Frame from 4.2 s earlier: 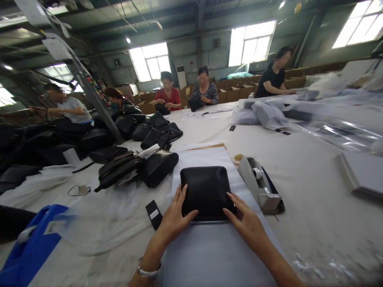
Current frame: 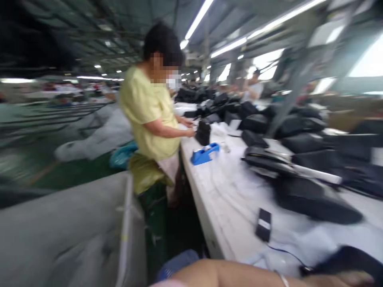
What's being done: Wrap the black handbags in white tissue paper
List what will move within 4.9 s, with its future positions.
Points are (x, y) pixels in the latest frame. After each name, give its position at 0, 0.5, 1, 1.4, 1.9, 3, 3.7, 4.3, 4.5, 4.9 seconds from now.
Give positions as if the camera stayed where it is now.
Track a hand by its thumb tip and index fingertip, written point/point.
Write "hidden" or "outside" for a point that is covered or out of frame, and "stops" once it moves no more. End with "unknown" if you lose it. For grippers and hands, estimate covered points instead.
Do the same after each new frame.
black handbag: (347, 267) (347, 267) (347, 267) (347, 267) (347, 267) (347, 267) outside outside hidden hidden
white tissue paper sheet: (335, 239) (335, 239) (335, 239) (335, 239) outside outside outside outside outside outside

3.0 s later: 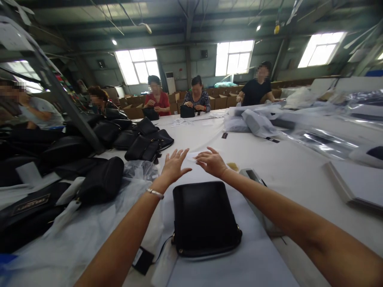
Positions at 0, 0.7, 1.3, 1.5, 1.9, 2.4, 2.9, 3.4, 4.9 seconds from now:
black handbag: (205, 217) (205, 218) (221, 256) (207, 223) stops
white tissue paper sheet: (200, 171) (208, 181) (224, 219) (218, 232) (211, 231) (210, 223) (209, 219) (209, 221) hidden
left hand: (189, 168)/(186, 151) (197, 173)/(193, 170) (206, 239)/(215, 234) (214, 263)/(222, 253) (225, 286)/(227, 273) (216, 284)/(223, 255) (205, 263)/(213, 243) (211, 269)/(213, 243) unknown
right hand: (198, 161)/(195, 160) (230, 225)/(230, 201) (257, 269)/(248, 241) outside/(249, 284) outside/(215, 246) (235, 276)/(221, 254) outside outside unknown

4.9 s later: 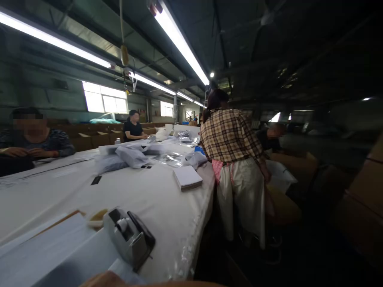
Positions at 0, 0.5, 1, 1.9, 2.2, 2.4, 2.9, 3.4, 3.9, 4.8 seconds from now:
piece of clear tape: hidden hidden hidden hidden (126, 240) (130, 260) (149, 245) outside outside hidden

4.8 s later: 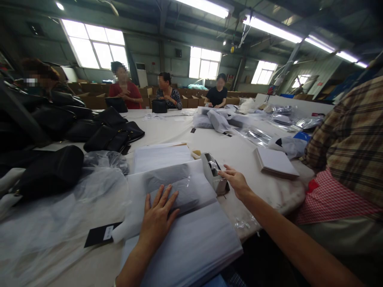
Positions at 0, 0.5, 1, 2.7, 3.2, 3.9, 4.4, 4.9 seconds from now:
white tissue paper sheet: (171, 189) (170, 189) (169, 189) (161, 193) (163, 191) (163, 194) (175, 192) (169, 191)
piece of clear tape: hidden (224, 191) (232, 183) hidden hidden (152, 195) hidden hidden
left hand: (175, 208)/(178, 192) (175, 208)/(178, 191) (176, 207)/(177, 189) (150, 198)/(152, 184) (149, 198)/(151, 184) (147, 199)/(149, 184) (150, 199)/(149, 184) unknown
right hand: (219, 170)/(218, 173) (226, 189)/(224, 190) (239, 186)/(230, 185) unknown

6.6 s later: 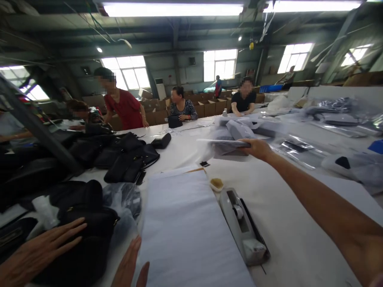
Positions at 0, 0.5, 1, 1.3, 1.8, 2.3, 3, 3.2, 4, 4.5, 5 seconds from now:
black handbag: (230, 146) (246, 158) stops
white tissue paper sheet: (230, 146) (244, 157) stops
black handbag: (81, 247) (81, 247) (84, 244) (97, 239) (92, 248) (137, 262) (181, 265) (183, 249) (182, 247) (184, 254) (184, 254)
right hand: (238, 149)/(237, 142) (256, 153)/(256, 144) (206, 201)/(199, 191) (146, 239)/(147, 225) (89, 244)/(100, 233) (163, 270)/(149, 265) (199, 265)/(209, 226) (202, 247)/(209, 217) (221, 261)/(216, 240) (227, 209)/(228, 194) (207, 192)/(211, 184)

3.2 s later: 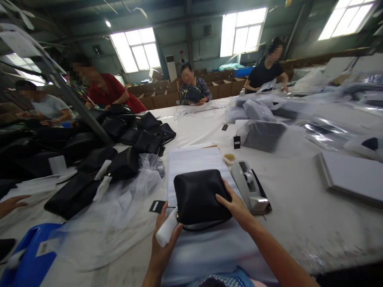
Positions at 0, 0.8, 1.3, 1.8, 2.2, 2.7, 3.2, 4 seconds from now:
white tissue paper sheet: (197, 162) (197, 162) (197, 162) (197, 162) (197, 162) (191, 165) (187, 160) (197, 173)
left hand: (179, 223)/(167, 205) (203, 215)/(201, 195) (202, 215)/(201, 196) (199, 216)/(199, 196) (198, 218)/(199, 197) (203, 216)/(200, 199) (196, 211)/(194, 191) (185, 190)/(191, 184)
right hand: (218, 195)/(223, 178) (232, 204)/(229, 192) (239, 173)/(241, 162) (220, 165)/(224, 159) (216, 155)/(225, 153) (200, 157)/(203, 153) (201, 154)/(200, 155) (209, 192)/(202, 177)

